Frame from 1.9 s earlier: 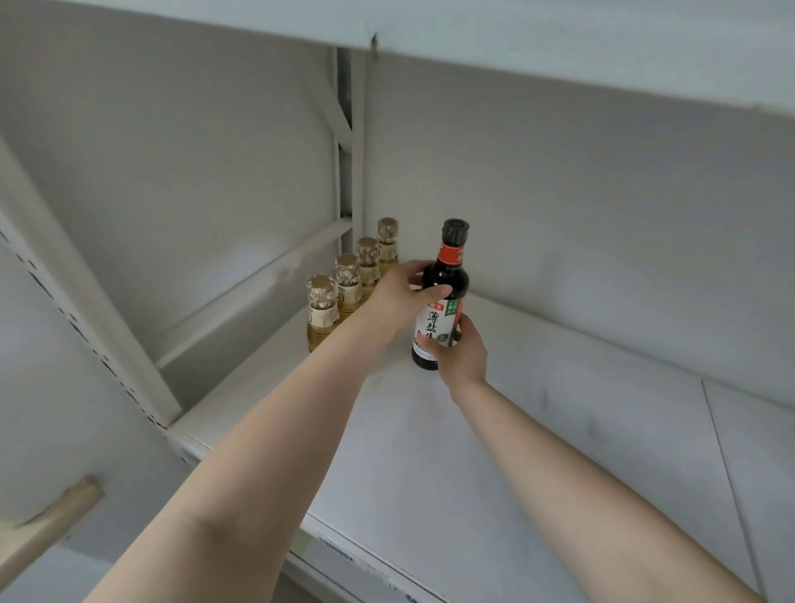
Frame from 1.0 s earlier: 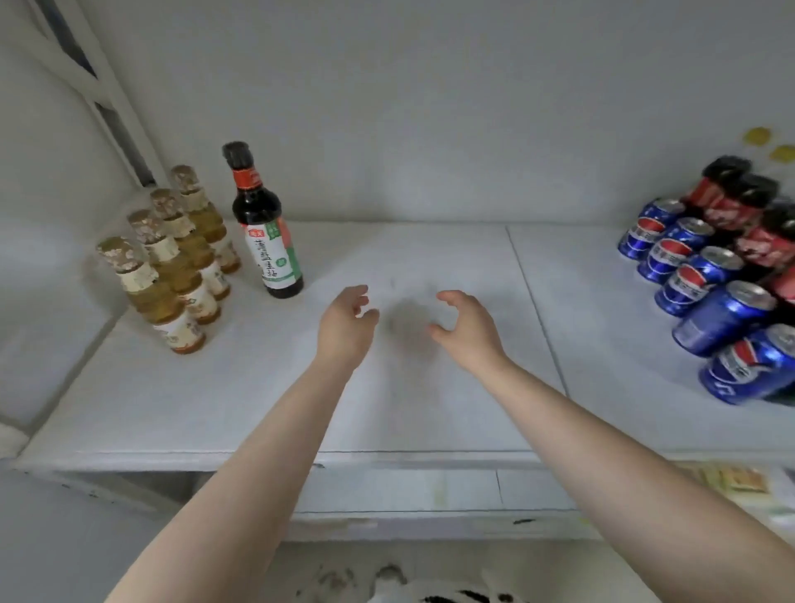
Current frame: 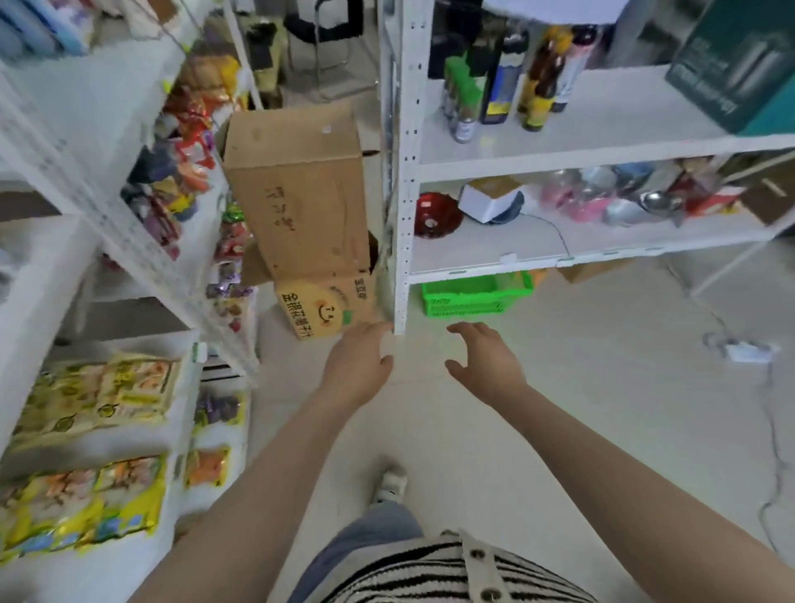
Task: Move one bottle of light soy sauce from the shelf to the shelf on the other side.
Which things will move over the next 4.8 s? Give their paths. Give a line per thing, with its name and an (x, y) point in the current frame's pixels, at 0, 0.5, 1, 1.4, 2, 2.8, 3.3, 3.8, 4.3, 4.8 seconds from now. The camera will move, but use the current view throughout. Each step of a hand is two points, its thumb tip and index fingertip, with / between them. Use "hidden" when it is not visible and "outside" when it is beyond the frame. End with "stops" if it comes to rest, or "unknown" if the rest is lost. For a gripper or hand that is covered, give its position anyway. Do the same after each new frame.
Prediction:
light soy sauce bottle with red neck band: (573, 65) (573, 65) (573, 65) (573, 65) (573, 65) (570, 54) (601, 64) (627, 101) (622, 235) (686, 434)
left hand: (388, 352)/(389, 319) (507, 291)/(516, 269) (598, 252)/(597, 236) (603, 183)/(599, 169) (606, 95)/(593, 76) (594, 39)/(579, 23) (630, 35)/(613, 27) (650, 60)/(639, 62) (628, 195)/(606, 213) (694, 421)/(691, 436)
right hand: (449, 360)/(452, 324) (551, 318)/(565, 294) (653, 266)/(659, 246) (656, 191)/(658, 173) (630, 119)/(630, 102) (576, 80)/(569, 67) (612, 81)/(600, 75) (645, 109)/(630, 107) (665, 241)/(633, 238) (747, 438)/(700, 438)

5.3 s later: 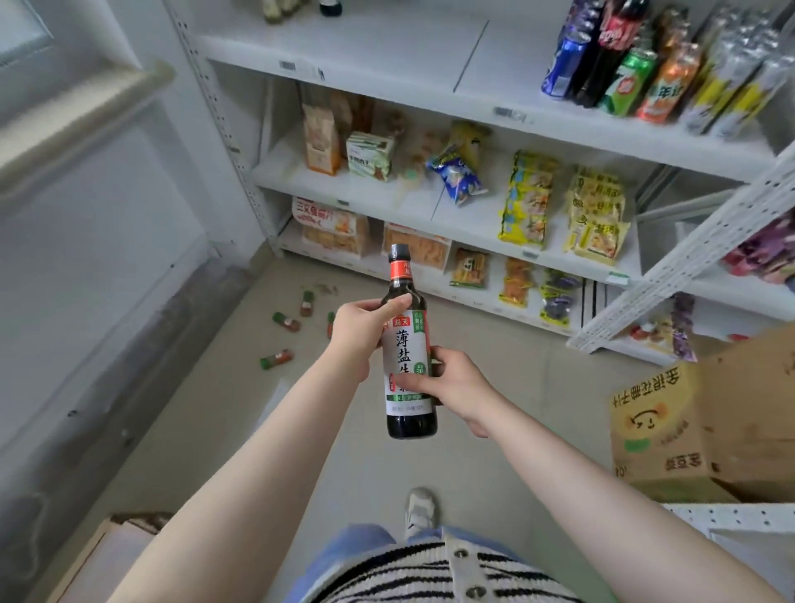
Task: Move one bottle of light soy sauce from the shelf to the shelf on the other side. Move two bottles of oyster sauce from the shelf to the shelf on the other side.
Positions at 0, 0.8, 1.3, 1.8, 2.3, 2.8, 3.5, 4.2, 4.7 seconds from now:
light soy sauce bottle with red neck band: (406, 348) (315, 128) (325, 28) outside outside outside outside outside hidden
left hand: (414, 298)/(396, 303) (323, 101)/(318, 113) (329, 7)/(323, 15) outside outside outside outside (383, 3)/outside (515, 117)/(541, 106)
right hand: (393, 379)/(402, 359) (311, 160)/(322, 154) (322, 60)/(329, 59) (326, 2)/outside outside outside outside (404, 36)/(416, 22) (531, 149)/(558, 137)

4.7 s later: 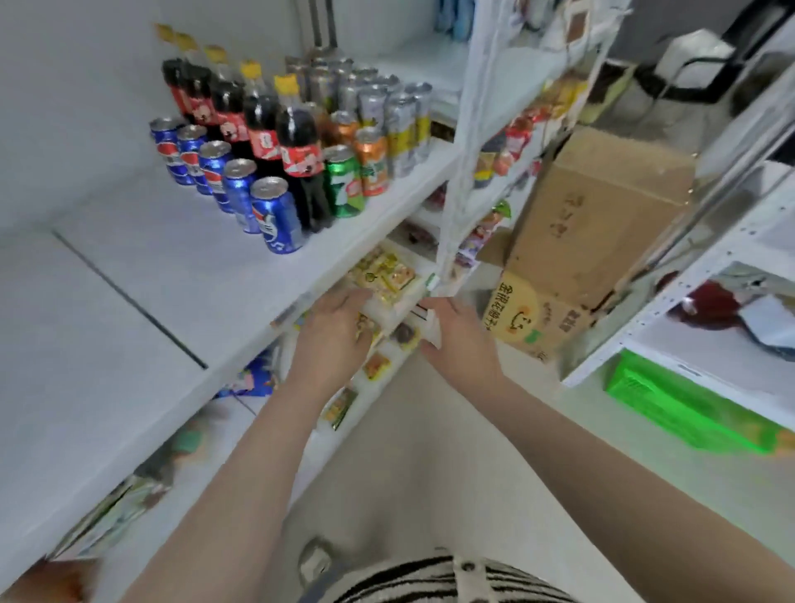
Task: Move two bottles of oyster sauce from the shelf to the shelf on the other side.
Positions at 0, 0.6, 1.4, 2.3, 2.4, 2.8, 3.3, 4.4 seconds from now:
left hand: (365, 330)/(369, 293) (726, 409)/(749, 386) outside outside outside outside outside outside
right hand: (423, 336)/(422, 300) outside outside outside outside outside outside outside

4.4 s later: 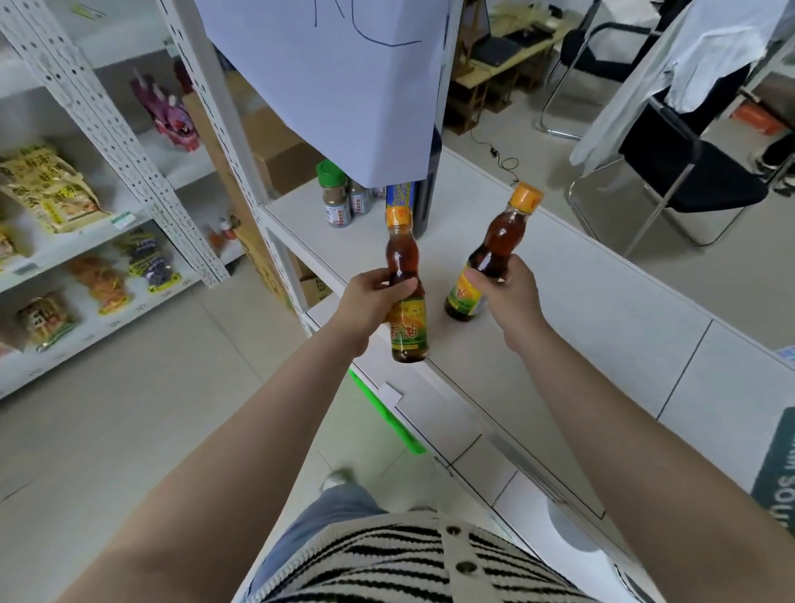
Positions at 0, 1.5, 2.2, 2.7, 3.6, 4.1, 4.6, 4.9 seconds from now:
oyster sauce bottle with orange cap: (405, 288) outside outside outside outside outside outside outside
oyster sauce bottle with orange cap: (492, 254) outside outside outside outside outside outside outside
left hand: (414, 283)/(410, 276) outside outside outside outside outside outside outside
right hand: (467, 273)/(481, 263) outside outside outside outside outside outside outside

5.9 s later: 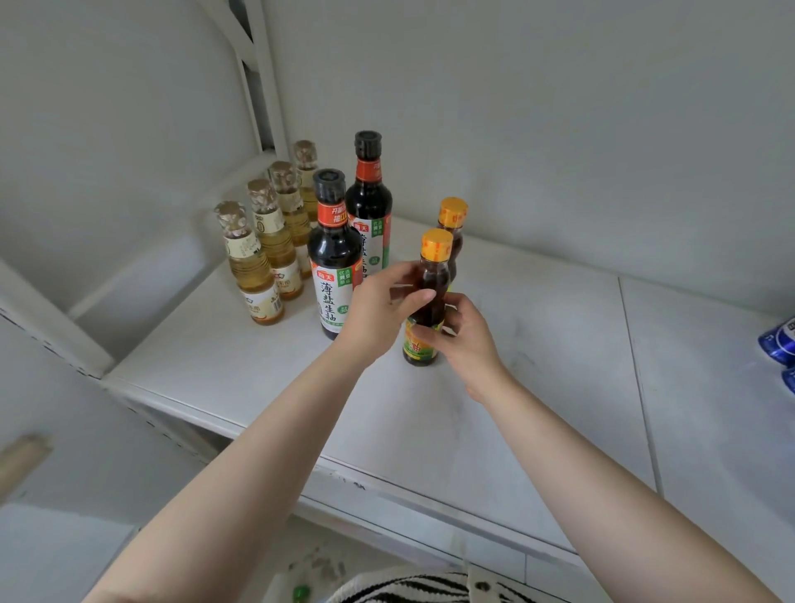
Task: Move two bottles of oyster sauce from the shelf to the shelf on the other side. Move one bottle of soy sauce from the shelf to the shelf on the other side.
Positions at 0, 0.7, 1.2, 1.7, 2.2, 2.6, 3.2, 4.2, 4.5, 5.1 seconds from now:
oyster sauce bottle with orange cap: (427, 300) (429, 297) (410, 276) stops
left hand: (428, 290)/(431, 273) (428, 301)/(425, 270) (467, 395)/(467, 364) outside unknown
right hand: (412, 331)/(431, 302) (410, 328)/(430, 302) (523, 407)/(541, 374) outside unknown

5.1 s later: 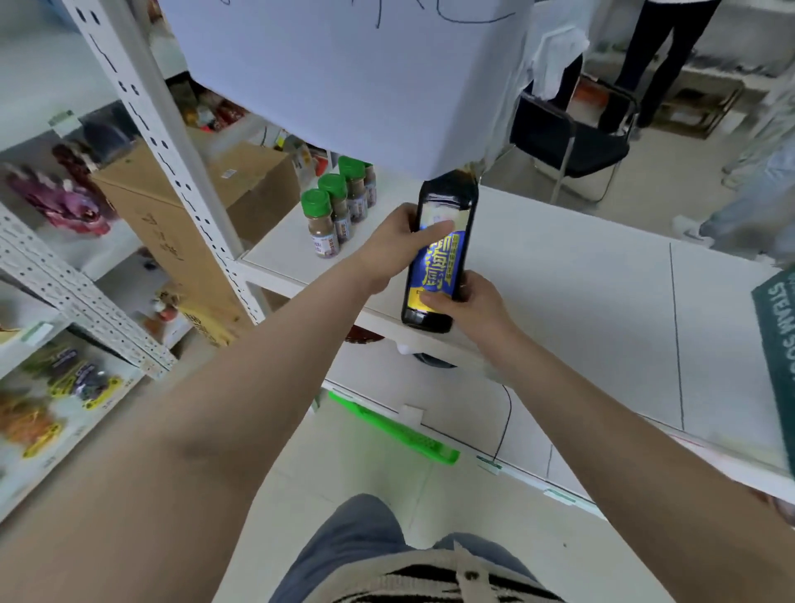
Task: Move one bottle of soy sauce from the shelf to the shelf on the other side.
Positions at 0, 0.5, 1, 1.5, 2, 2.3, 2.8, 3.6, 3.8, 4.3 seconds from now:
square soy sauce bottle with blue label: (440, 249) (360, 400) outside outside outside outside hidden hidden hidden hidden
left hand: (457, 228)/(441, 229) (365, 368)/(355, 370) outside outside outside unknown
right hand: (416, 297)/(435, 288) (360, 483)/(360, 461) outside outside outside outside unknown

